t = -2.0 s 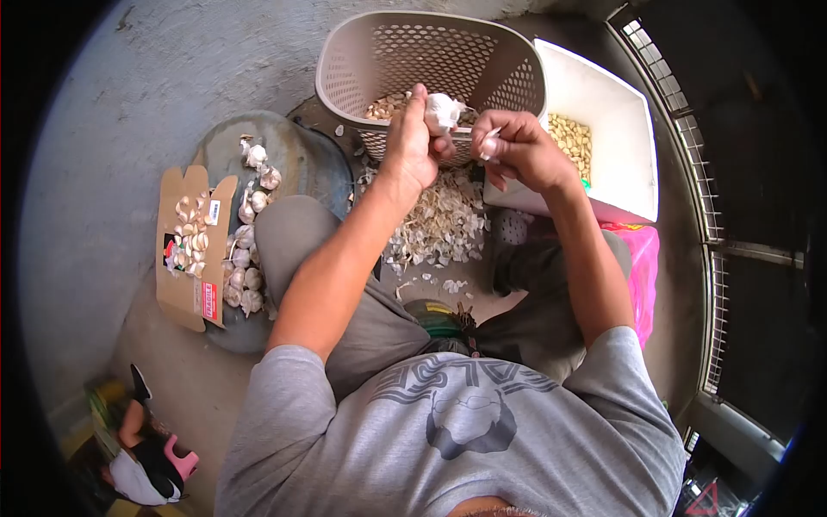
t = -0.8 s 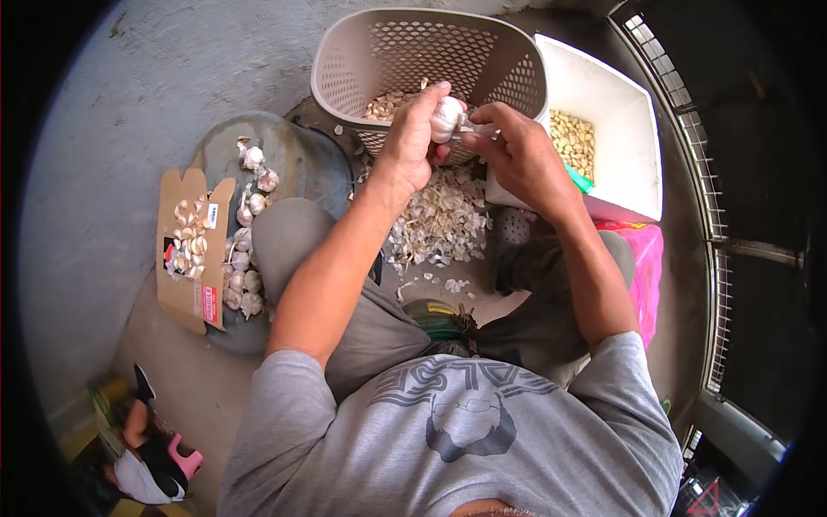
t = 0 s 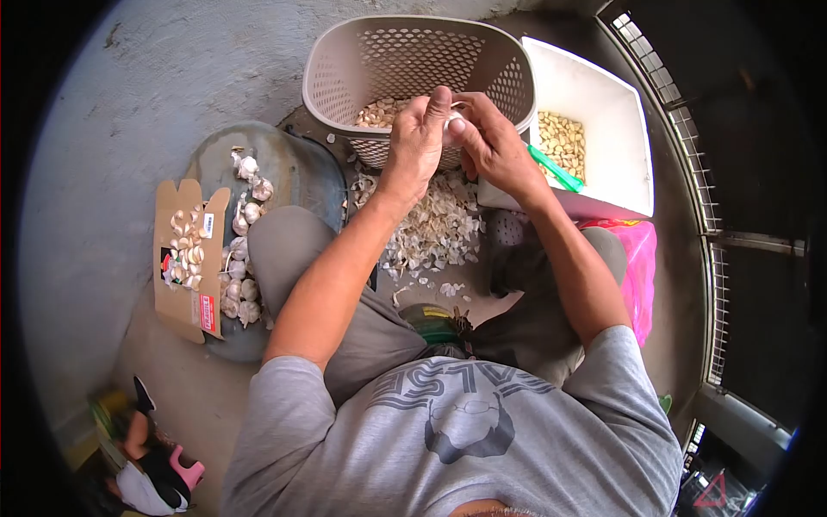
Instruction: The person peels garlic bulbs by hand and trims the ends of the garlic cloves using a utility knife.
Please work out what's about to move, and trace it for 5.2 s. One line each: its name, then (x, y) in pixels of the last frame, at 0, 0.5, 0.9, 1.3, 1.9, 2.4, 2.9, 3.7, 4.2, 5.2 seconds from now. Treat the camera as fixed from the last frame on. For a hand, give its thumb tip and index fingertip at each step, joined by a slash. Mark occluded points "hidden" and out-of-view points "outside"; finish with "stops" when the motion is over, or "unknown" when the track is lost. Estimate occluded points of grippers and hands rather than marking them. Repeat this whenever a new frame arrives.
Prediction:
white garlic bulb: (452, 125) (444, 121) (430, 116) (437, 128) (447, 129) (486, 107) (505, 107) (485, 116) (483, 113) (445, 136)
left hand: (443, 90)/(458, 114) (435, 89)/(437, 105) (412, 81)/(424, 96) (431, 88)/(438, 101) (429, 98)/(448, 113) (443, 94)/(454, 125) (463, 120)/(466, 139) (473, 121)/(467, 128) (474, 121)/(469, 131) (443, 97)/(451, 118)
right hand: (453, 117)/(448, 109) (447, 109)/(449, 111) (453, 106)/(444, 108) (443, 105)/(445, 117) (457, 106)/(458, 102) (507, 89)/(482, 95) (508, 84)/(482, 103) (498, 95)/(473, 113) (496, 92)/(475, 115) (464, 130)/(461, 124)

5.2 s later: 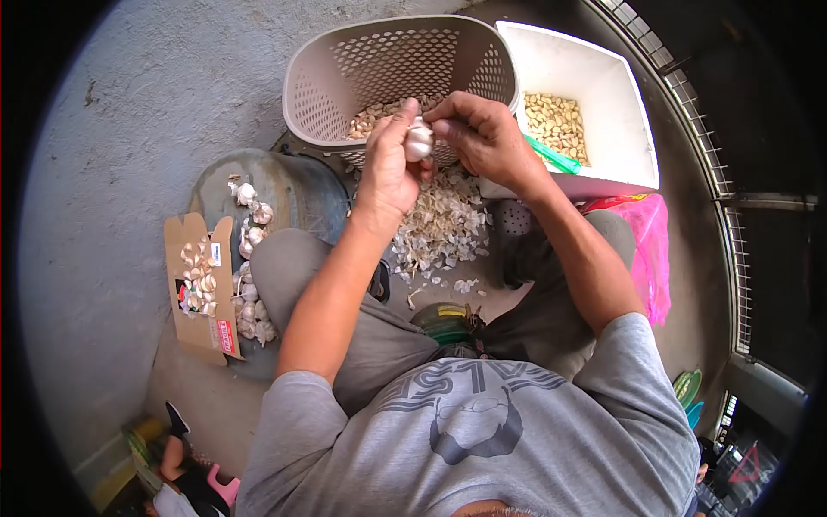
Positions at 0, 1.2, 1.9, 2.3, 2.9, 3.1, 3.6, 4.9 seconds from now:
white garlic bulb: (417, 140) (434, 117) (412, 119) (433, 140) (411, 136) (383, 128) (388, 126) (425, 133)
green utility knife: (552, 155) (552, 155) (552, 155) (552, 155) (552, 155) (548, 159) (491, 117) (454, 137)
left hand: (408, 101)/(422, 119) (429, 111)/(423, 99) (377, 94)/(429, 97) (411, 103)/(436, 113) (394, 95)/(420, 113) (357, 90)/(392, 100) (368, 97)/(392, 101) (395, 99)/(419, 108)
right hand: (435, 130)/(432, 124) (429, 134)/(437, 99) (431, 154)/(415, 142) (438, 103)/(435, 112) (444, 94)/(439, 99) (525, 135)/(533, 121) (490, 138)/(491, 121) (438, 157)/(442, 128)

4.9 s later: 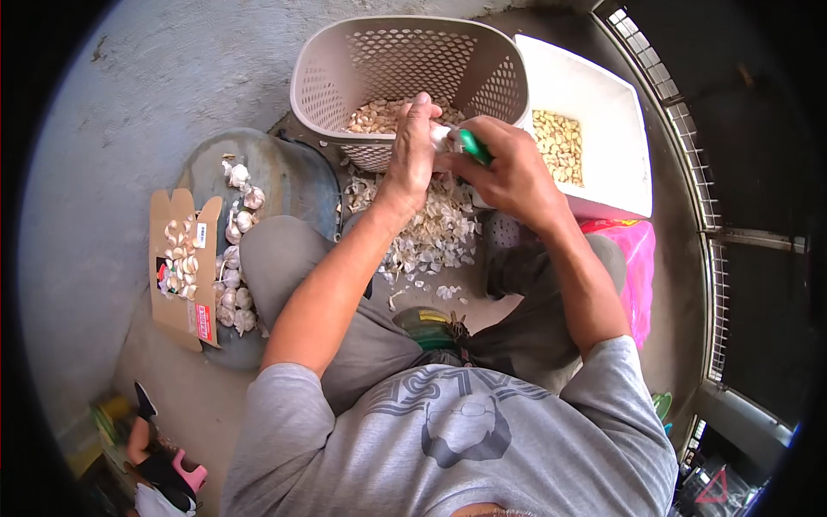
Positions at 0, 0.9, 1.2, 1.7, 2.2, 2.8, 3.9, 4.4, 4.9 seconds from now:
white garlic bulb: (439, 137) (434, 146) (438, 142) (421, 144) (412, 144) (420, 130) (419, 101) (432, 111) (438, 117)
green utility knife: (473, 146) (492, 131) (475, 133) (462, 155) (489, 140) (483, 111) (458, 114) (479, 122) (481, 122)
left hand: (416, 99)/(435, 111) (408, 93)/(433, 113) (416, 93)/(436, 109) (384, 87)/(421, 110) (362, 94)/(409, 113) (400, 94)/(423, 120) (416, 120)/(411, 84) (432, 136)/(432, 95) (438, 130)/(438, 102)
right hand: (453, 164)/(461, 136) (461, 147)/(468, 135) (452, 149)/(456, 140) (455, 171)/(461, 163) (446, 151)/(449, 139) (462, 119)/(468, 118) (449, 123)/(460, 125) (457, 127)/(466, 116) (464, 129)/(477, 127)

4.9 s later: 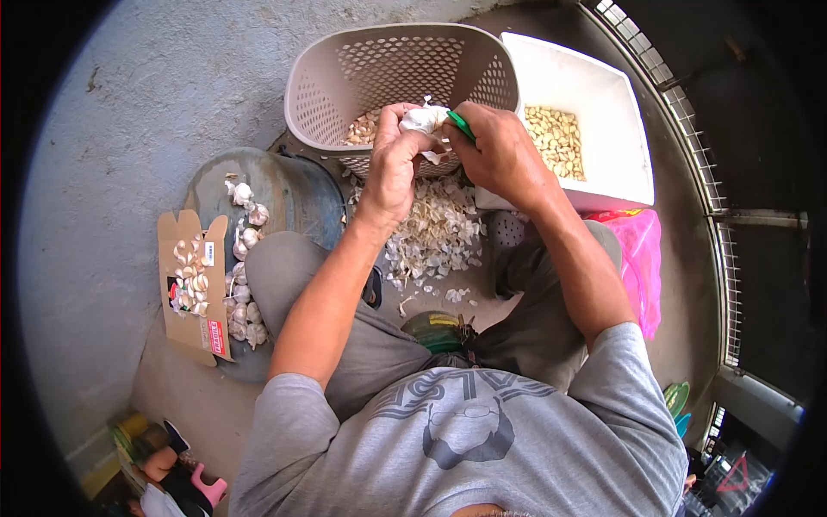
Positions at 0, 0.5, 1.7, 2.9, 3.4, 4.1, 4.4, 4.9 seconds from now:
white garlic bulb: (425, 124) (426, 122) (382, 125) (399, 138) (403, 127) (402, 122) (396, 120) (390, 120)
green utility knife: (461, 125) (456, 129) (459, 152) (440, 129) (459, 147) (457, 143) (449, 145) (459, 139)
left hand: (425, 137)/(423, 109) (406, 118)/(415, 109) (368, 96)/(391, 101) (392, 111)/(406, 122) (438, 124)/(423, 113) (433, 114)/(423, 114) (420, 110)/(411, 111) (418, 116)/(405, 109)
right hand: (450, 133)/(464, 130) (439, 141)/(454, 137) (432, 191)/(447, 174) (405, 135)/(416, 121) (436, 107)/(432, 110) (422, 119)/(433, 119) (421, 114)/(424, 126) (427, 112)/(433, 112)

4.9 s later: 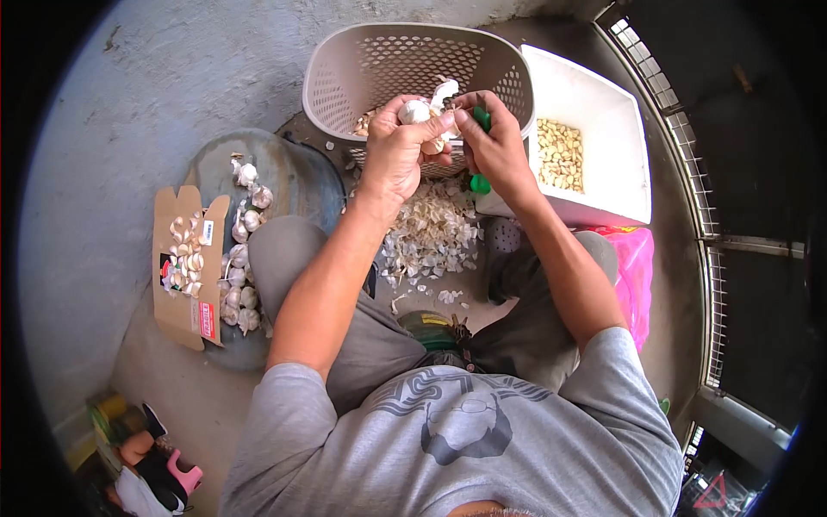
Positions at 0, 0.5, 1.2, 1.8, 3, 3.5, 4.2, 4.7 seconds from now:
white garlic bulb: (419, 115) (417, 112) (413, 114) (416, 115) (407, 112) (401, 109) (392, 112) (411, 114)
green utility knife: (481, 142) (483, 149) (491, 141) (482, 141) (472, 144) (481, 137) (472, 158) (486, 138)
garlic clove: (455, 121) (456, 118) (465, 117) (451, 121) (443, 113) (441, 107) (431, 107) (444, 120)
left hand: (446, 115)/(434, 106) (443, 118)/(432, 104) (442, 117)/(429, 107) (443, 112)/(429, 108) (436, 114)/(422, 102) (429, 108)/(417, 97) (421, 105)/(411, 104) (441, 108)/(423, 108)
right hand: (454, 112)/(458, 113) (456, 118)/(454, 112) (478, 104)/(472, 96) (447, 120)/(455, 120) (445, 105)/(440, 115) (456, 104)/(456, 116) (434, 150)/(441, 150) (450, 114)/(453, 115)

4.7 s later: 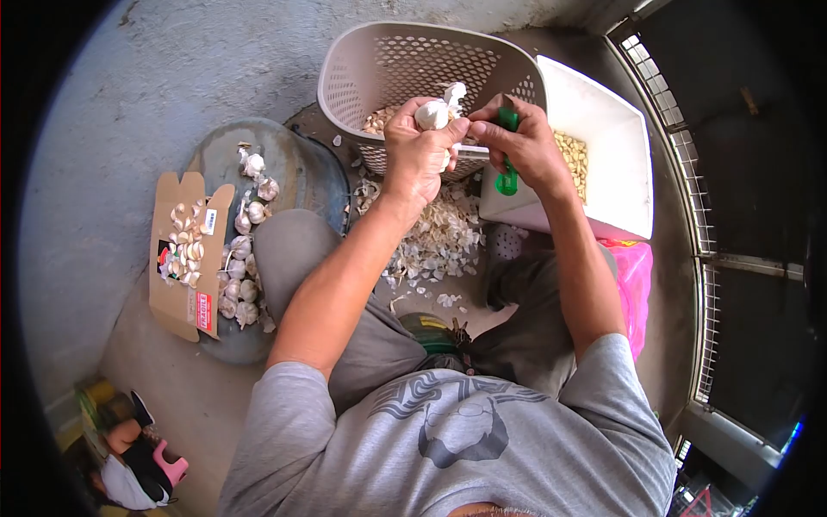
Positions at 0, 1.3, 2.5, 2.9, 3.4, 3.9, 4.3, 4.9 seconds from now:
white garlic bulb: (434, 116) (415, 111) (450, 143) (440, 140) (429, 127) (448, 143) (458, 146) (458, 145)
green utility knife: (507, 147) (500, 151) (493, 137) (482, 134) (488, 151) (508, 145) (513, 144) (519, 140)
left hand: (465, 114)/(447, 112) (441, 103)/(433, 99) (461, 115)/(465, 125) (441, 114)/(448, 112) (438, 110)/(438, 108) (461, 116)/(466, 123) (472, 119)/(474, 133) (472, 123)/(473, 135)
right hand: (473, 120)/(476, 122) (475, 122)/(473, 108) (464, 135)/(470, 129) (454, 126)/(458, 115) (462, 117)/(460, 115) (472, 136)/(469, 115) (480, 124)/(478, 108) (486, 125)/(486, 126)

